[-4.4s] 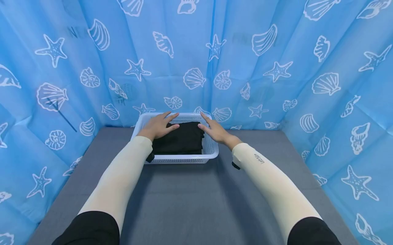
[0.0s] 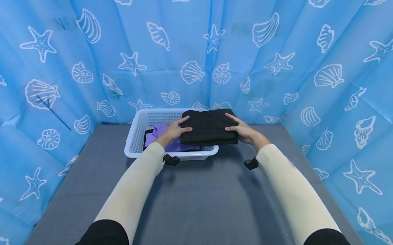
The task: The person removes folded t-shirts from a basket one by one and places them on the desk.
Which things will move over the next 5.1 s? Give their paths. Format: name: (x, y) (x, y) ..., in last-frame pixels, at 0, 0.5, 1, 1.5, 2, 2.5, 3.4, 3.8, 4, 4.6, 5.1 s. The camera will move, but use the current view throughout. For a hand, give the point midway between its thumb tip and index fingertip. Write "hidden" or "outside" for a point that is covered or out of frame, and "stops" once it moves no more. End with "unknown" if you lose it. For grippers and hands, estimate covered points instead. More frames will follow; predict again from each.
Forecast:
folded black t-shirt: (209, 127) (217, 126) (229, 128) (236, 128) (246, 129) (252, 133) (249, 144) stops
left hand: (194, 122) (202, 122) (214, 123) (221, 123) (231, 125) (237, 128) (234, 139) (236, 141) (242, 136) (178, 114) (161, 129)
right hand: (228, 121) (238, 120) (250, 122) (257, 121) (267, 122) (274, 127) (269, 138) (268, 139) (269, 132) (212, 118) (196, 132)

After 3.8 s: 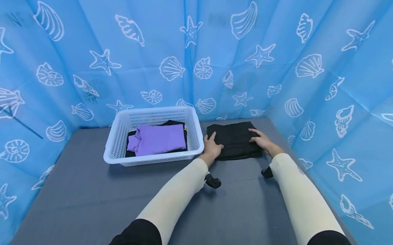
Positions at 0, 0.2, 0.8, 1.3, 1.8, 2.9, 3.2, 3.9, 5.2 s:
folded purple t-shirt: (158, 140) (158, 140) (158, 140) (158, 139) (160, 139) (160, 139) (160, 139) (160, 134) (180, 149)
left hand: (222, 137) (227, 133) (159, 113) (143, 130) (148, 131) (153, 135) (152, 135) (149, 127) (167, 142)
right hand: (254, 133) (255, 126) (195, 116) (180, 131) (179, 135) (178, 135) (178, 134) (180, 126) (203, 139)

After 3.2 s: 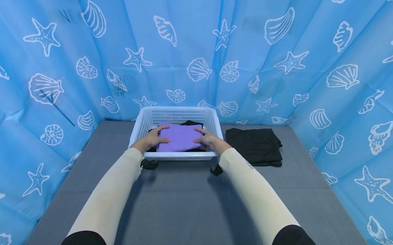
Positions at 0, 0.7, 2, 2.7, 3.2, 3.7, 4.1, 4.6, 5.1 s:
folded purple t-shirt: (181, 137) (182, 132) (201, 149) (216, 155) (230, 159) (248, 166) (262, 172) (271, 176) (280, 179)
left hand: (173, 133) (172, 125) (189, 141) (203, 147) (217, 151) (236, 159) (249, 163) (259, 170) (267, 173)
right hand: (198, 134) (202, 126) (225, 142) (238, 148) (252, 153) (271, 158) (284, 164) (294, 168) (303, 171)

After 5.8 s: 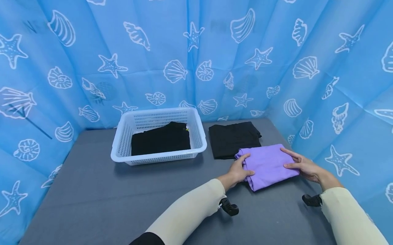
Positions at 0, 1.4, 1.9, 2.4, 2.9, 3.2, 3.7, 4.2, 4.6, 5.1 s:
left hand: (256, 163) (252, 160) (183, 126) (143, 130) (145, 136) (147, 137) (150, 137) (150, 136) stops

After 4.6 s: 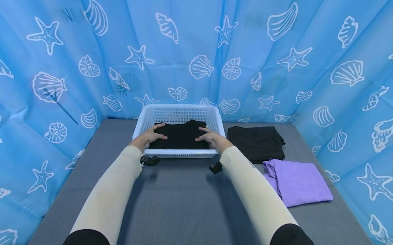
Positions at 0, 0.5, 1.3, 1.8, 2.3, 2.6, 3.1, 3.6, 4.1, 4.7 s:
folded black t-shirt: (179, 135) (179, 135) (179, 131) (183, 127) (188, 128) (193, 131) (205, 140) (217, 150) (229, 157) (244, 168)
left hand: (169, 130) (168, 129) (166, 123) (168, 119) (174, 122) (179, 126) (187, 135) (199, 145) (210, 154) (226, 164)
right hand: (201, 135) (201, 133) (202, 127) (208, 121) (215, 123) (221, 126) (231, 134) (243, 144) (254, 152) (270, 162)

